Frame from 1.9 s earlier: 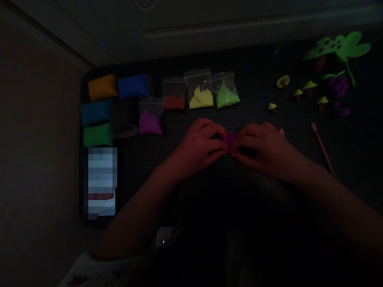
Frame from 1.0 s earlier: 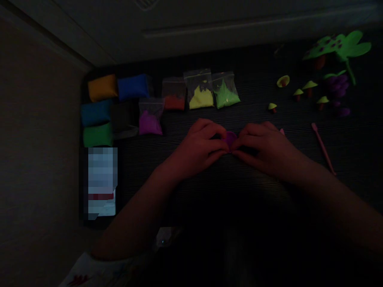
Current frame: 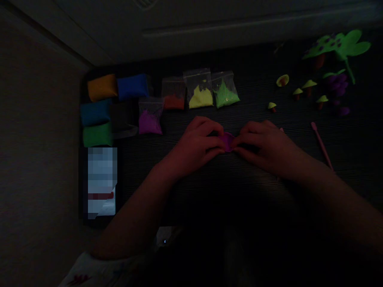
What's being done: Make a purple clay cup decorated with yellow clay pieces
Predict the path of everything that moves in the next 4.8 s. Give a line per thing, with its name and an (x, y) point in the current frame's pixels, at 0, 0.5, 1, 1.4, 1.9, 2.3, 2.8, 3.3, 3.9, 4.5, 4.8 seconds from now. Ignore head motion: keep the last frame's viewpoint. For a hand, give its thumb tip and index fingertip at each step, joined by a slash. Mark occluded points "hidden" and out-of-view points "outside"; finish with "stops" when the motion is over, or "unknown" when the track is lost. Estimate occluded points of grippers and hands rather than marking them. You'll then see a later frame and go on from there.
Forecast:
left hand: (224, 150)/(227, 149) (222, 149)/(224, 147) (221, 148)/(221, 147) (219, 150)/(223, 145) (221, 149)/(223, 147) (219, 147)/(221, 140) (219, 147)/(219, 140) (220, 147)/(221, 142) (220, 146)/(222, 143) (220, 146)/(222, 143) (222, 149)/(224, 129)
right hand: (239, 150)/(231, 146) (236, 155)/(231, 144) (235, 151)/(230, 145) (236, 150)/(230, 144) (234, 153)/(226, 142) (235, 154)/(225, 141) (234, 155)/(223, 145) (236, 156)/(227, 145) (238, 155)/(230, 146) (239, 155)/(236, 146) (239, 153)/(228, 139)

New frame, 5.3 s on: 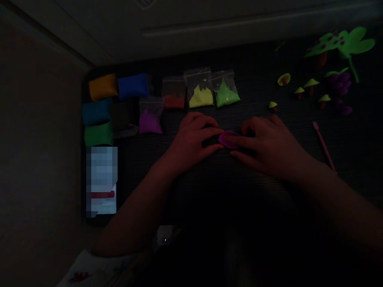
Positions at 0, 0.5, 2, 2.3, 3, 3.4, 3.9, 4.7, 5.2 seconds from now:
purple clay piece: (229, 140) (229, 140) (229, 140) (230, 138) (229, 137) (229, 137) (229, 139) (230, 139) (232, 131)
left hand: (222, 146)/(223, 132) (222, 147)/(224, 134) (223, 146)/(225, 132) (223, 146)/(225, 142) (223, 148)/(225, 144) (222, 148)/(226, 142) (223, 149)/(226, 144) (226, 151)/(228, 147) (226, 149)/(234, 145)
right hand: (236, 154)/(225, 140) (234, 153)/(223, 139) (236, 153)/(227, 142) (235, 150)/(229, 144) (233, 148)/(230, 144) (235, 147)/(229, 141) (237, 149)/(229, 143) (239, 150)/(228, 141) (236, 139)/(239, 119)

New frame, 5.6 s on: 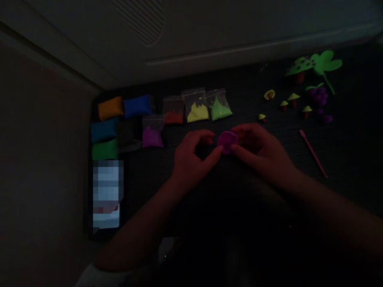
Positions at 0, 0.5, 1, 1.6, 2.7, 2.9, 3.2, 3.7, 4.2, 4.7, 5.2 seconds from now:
purple clay piece: (227, 143) (224, 147) (225, 148) (225, 146) (224, 148) (224, 148) (223, 148) (224, 146) (223, 147) (228, 153) (230, 155)
left hand: (220, 149)/(214, 137) (218, 147)/(218, 142) (218, 147)/(217, 144) (220, 148)/(216, 141) (217, 149)/(212, 149) (217, 149)/(212, 148) (216, 147)/(212, 147) (217, 149)/(212, 147) (217, 148)/(211, 148) (219, 152)/(212, 158) (224, 154)/(223, 148)
right hand: (232, 150)/(231, 134) (227, 158)/(224, 136) (228, 155)/(223, 142) (227, 154)/(225, 140) (228, 156)/(226, 141) (227, 156)/(225, 141) (228, 155)/(225, 142) (229, 154)/(226, 141) (228, 155)/(226, 142) (231, 149)/(228, 144) (234, 150)/(230, 145)

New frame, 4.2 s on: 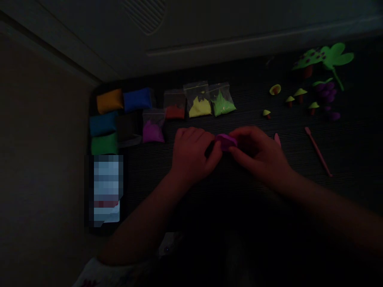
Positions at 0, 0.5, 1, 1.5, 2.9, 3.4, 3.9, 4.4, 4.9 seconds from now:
purple clay piece: (226, 143) (231, 149) (232, 151) (233, 151) (225, 146) (223, 148) (223, 150) (223, 149) (224, 145)
left hand: (219, 144)/(214, 144) (222, 148)/(214, 155) (227, 151)/(226, 144) (227, 149)/(226, 147) (226, 150)/(227, 129) (227, 151)/(228, 130) (227, 153)/(229, 129) (227, 153)/(228, 126) (226, 149)/(226, 127)
right hand: (231, 151)/(229, 138) (234, 145)/(231, 141) (237, 146)/(233, 142) (234, 147)/(231, 145) (230, 146)/(228, 140) (230, 147)/(225, 141) (229, 149)/(223, 142) (229, 149)/(222, 141) (230, 145)/(227, 137)

